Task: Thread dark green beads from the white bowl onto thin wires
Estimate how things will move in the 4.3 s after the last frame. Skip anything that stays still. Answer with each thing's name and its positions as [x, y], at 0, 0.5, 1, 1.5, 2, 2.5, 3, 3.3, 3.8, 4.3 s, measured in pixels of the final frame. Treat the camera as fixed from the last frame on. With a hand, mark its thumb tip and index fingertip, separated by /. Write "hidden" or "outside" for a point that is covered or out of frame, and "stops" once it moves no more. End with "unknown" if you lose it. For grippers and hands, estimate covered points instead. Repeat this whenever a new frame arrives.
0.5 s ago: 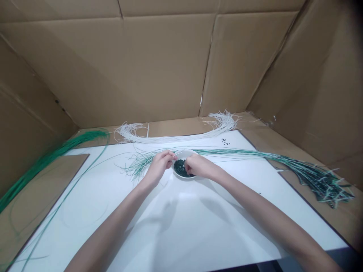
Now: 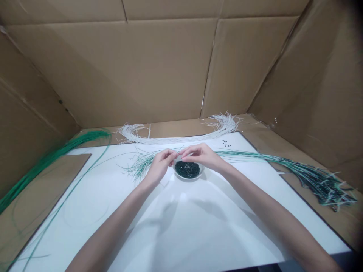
thin green wire: [178, 154] [182, 154] [181, 155] [181, 148] [184, 154] [184, 154] [184, 156] stops
dark green bead: hidden hidden hidden [189, 150] [189, 153] [189, 153] [188, 154] [188, 156] stops
left hand: [177, 154]/[177, 158] [181, 159]/[181, 164] [183, 157]/[185, 159] [177, 151]/[182, 151] [180, 156]/[183, 159] [181, 157]/[184, 160] [179, 160]/[183, 161] [180, 160]/[184, 161] [181, 161]/[185, 161] [183, 161]/[187, 162]
right hand: [183, 161]/[181, 161] [186, 148]/[185, 147] [182, 153]/[180, 153] [190, 154]/[190, 148] [192, 154]/[191, 151] [191, 156]/[190, 152] [192, 157]/[188, 158] [190, 158]/[189, 157] [190, 157]/[190, 151] [190, 160]/[188, 154]

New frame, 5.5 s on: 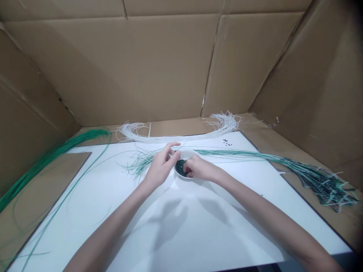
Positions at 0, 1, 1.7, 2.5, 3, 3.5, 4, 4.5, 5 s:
thin green wire: [177, 150] [185, 152] [184, 152] [184, 155] [186, 155] [186, 155] [187, 156] [187, 157] [181, 149]
left hand: [178, 153]/[181, 148] [182, 155]/[184, 158] [181, 154]/[183, 158] [180, 157]/[183, 160] [183, 159]/[185, 161] [184, 159]/[188, 159] [184, 159]/[188, 159] [186, 162]/[190, 159] [180, 151]/[184, 160]
right hand: [190, 175]/[188, 178] [193, 156]/[190, 152] [192, 157]/[189, 153] [194, 156]/[188, 156] [192, 159]/[191, 157] [192, 156]/[192, 155] [193, 156]/[192, 155] [190, 159]/[191, 158] [189, 174]/[186, 171]

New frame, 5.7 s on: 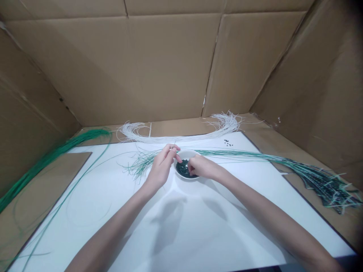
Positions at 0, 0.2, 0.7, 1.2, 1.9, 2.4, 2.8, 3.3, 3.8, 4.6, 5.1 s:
thin green wire: [176, 148] [175, 146] [185, 152] [186, 153] [187, 153] [187, 154] [188, 156] [188, 157] [183, 153] [177, 149] [180, 148]
left hand: [176, 150]/[180, 152] [175, 147]/[173, 150] [184, 154]/[185, 159] [184, 155]/[187, 159] [184, 155]/[186, 159] [184, 157]/[186, 160] [186, 160]/[188, 162] [186, 160]/[188, 162] [180, 156]/[183, 149] [175, 152]/[178, 149] [178, 150]/[179, 154]
right hand: [193, 173]/[191, 176] [194, 169]/[193, 175] [191, 154]/[189, 154] [197, 151]/[193, 148] [197, 151]/[195, 149] [196, 154]/[193, 150] [194, 157]/[192, 146] [194, 157]/[193, 147] [195, 154]/[195, 146] [191, 176]/[187, 175] [191, 169]/[188, 172]

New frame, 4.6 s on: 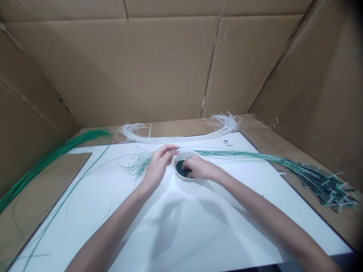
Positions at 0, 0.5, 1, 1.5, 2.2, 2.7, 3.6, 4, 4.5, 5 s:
thin green wire: [177, 149] [180, 148] [180, 150] [184, 152] [186, 153] stops
left hand: [174, 152]/[178, 149] [178, 150]/[179, 154] [180, 152]/[180, 155] [181, 155]/[184, 157] [183, 156]/[185, 159] [183, 157]/[186, 160] [186, 159]/[189, 162] stops
right hand: [190, 176]/[187, 175] [191, 170]/[188, 172] [191, 170]/[189, 171] [195, 152]/[192, 148] [196, 154]/[194, 150] [193, 156]/[193, 152] [194, 159]/[194, 154] [193, 158]/[192, 155] [192, 158]/[191, 156] [191, 158]/[190, 156]

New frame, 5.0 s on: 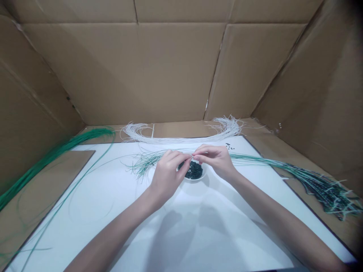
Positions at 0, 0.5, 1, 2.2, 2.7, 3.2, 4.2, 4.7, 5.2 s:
thin green wire: [192, 156] [190, 157] [185, 155] [188, 161] [183, 163] [180, 155] [187, 153] [190, 153] [190, 153]
left hand: [189, 160]/[193, 160] [189, 160]/[193, 161] [179, 158]/[180, 143] [192, 166]/[195, 163] [179, 167]/[182, 163] [181, 157]/[180, 158] [183, 156]/[185, 159] [185, 156]/[187, 160] [186, 157]/[187, 161]
right hand: [195, 158]/[194, 157] [193, 159]/[192, 158] [194, 154]/[195, 156] [188, 162]/[188, 164] [192, 158]/[194, 161] [193, 174]/[186, 164] [199, 153]/[196, 148] [200, 153]/[198, 149] [200, 154]/[198, 150]

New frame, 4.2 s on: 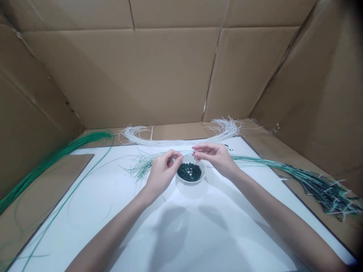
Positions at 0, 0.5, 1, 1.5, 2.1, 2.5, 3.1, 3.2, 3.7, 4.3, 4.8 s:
dark green bead: [194, 152] [196, 152] [195, 152] [192, 156] [193, 158] [191, 159] [187, 157] [184, 156] [185, 153] [184, 152] [190, 154]
right hand: [196, 155]/[193, 150] [197, 156]/[196, 152] [197, 156]/[195, 152] [195, 159]/[192, 155] [194, 160]/[192, 153] [195, 161]/[191, 156] [190, 165]/[186, 152] [190, 168]/[184, 162] [193, 176]/[192, 179] [199, 155]/[196, 151] [201, 152]/[200, 150]

